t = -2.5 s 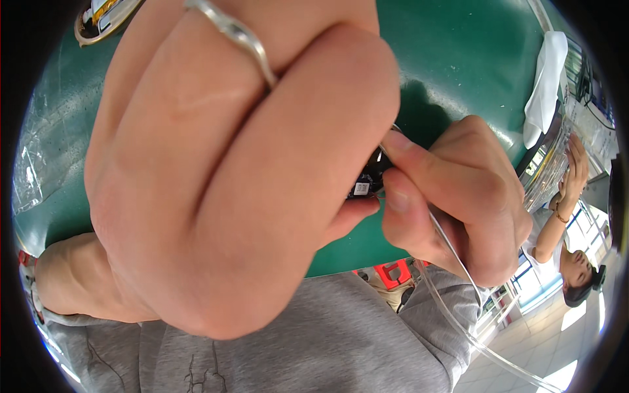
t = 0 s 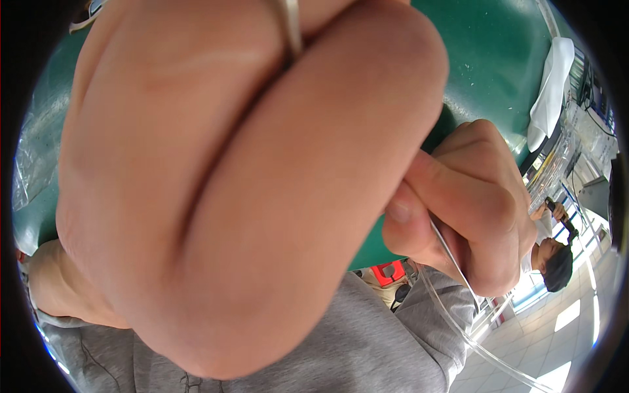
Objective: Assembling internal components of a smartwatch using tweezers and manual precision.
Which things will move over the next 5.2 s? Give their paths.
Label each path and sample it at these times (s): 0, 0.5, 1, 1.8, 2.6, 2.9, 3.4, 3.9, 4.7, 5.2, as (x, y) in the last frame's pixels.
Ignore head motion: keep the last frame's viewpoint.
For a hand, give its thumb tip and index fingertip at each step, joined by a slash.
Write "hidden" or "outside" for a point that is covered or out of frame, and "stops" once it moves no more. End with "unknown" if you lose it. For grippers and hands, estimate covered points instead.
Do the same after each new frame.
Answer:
open round silver smartwatch case: hidden hidden hidden (386, 161) (382, 166) (384, 165) (382, 169) (391, 166) (401, 168) (400, 167)
metal tweezers: (435, 230) (438, 228) (431, 225) (440, 239) (453, 232) (452, 230) (447, 232) (467, 211) (438, 239) (443, 235)
right hand: (371, 164)/(422, 159) (379, 176)/(422, 168) (368, 176)/(411, 168) (389, 178)/(422, 156) (381, 183)/(423, 155) (392, 184)/(437, 155) (383, 191)/(413, 152) (406, 170)/(421, 140) (406, 159)/(432, 151) (412, 153)/(434, 141)

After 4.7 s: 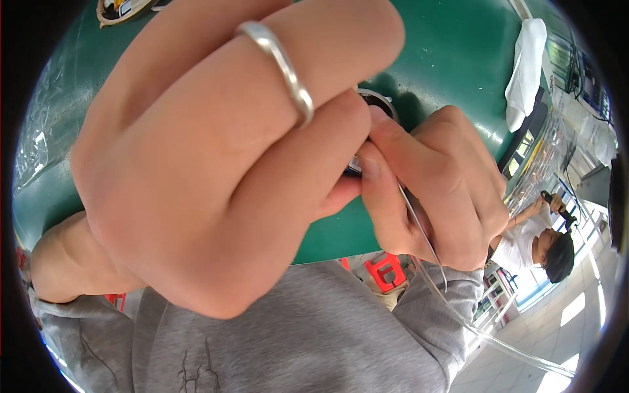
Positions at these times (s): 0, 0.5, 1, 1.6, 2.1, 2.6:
open round silver smartwatch case: (361, 136) (361, 137) (351, 135) (367, 101) (344, 77) (349, 92)
metal tweezers: (406, 199) (411, 197) (406, 201) (525, 104) (526, 95) (494, 149)
left hand: (315, 172)/(336, 80) (318, 169)/(339, 81) (320, 170)/(341, 86) (316, 125)/(395, 58) (316, 111)/(375, 33) (308, 124)/(395, 58)
right hand: (371, 134)/(384, 117) (377, 130)/(388, 111) (376, 134)/(386, 117) (482, 57)/(468, 34) (493, 69)/(456, 59) (411, 107)/(419, 91)

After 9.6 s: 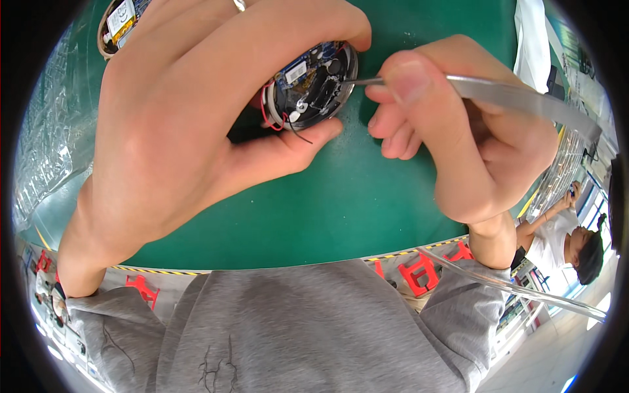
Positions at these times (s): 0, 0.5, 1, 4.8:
metal tweezers: (479, 89) (474, 110) (473, 104) (476, 151)
left hand: (307, 113)/(339, 35) (313, 115)/(341, 36) (311, 114)/(342, 38) (299, 120)/(323, 35)
right hand: (404, 74)/(382, 90) (397, 88)/(379, 104) (397, 93)/(377, 103) (596, 166)/(417, 86)

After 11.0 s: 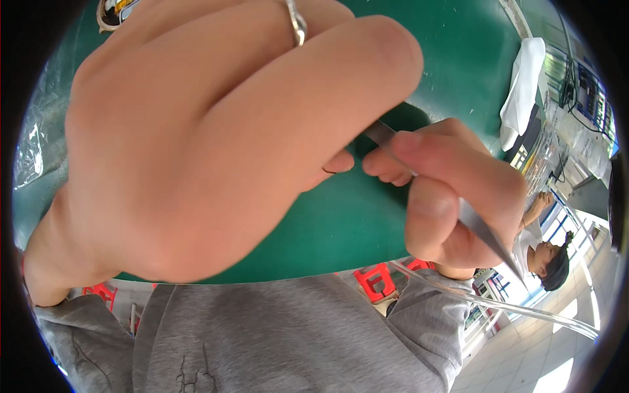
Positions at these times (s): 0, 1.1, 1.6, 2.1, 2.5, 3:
metal tweezers: (447, 196) (434, 204) (424, 204) (438, 199) (442, 192) (432, 205)
left hand: (315, 157)/(364, 59) (294, 132)/(369, 80) (293, 112)/(364, 59) (291, 114)/(353, 53) (279, 121)/(348, 55) (274, 125)/(345, 60)
right hand: (422, 179)/(422, 128) (405, 153)/(390, 136) (395, 151)/(387, 137) (407, 150)/(390, 131) (409, 155)/(389, 129) (408, 151)/(395, 126)

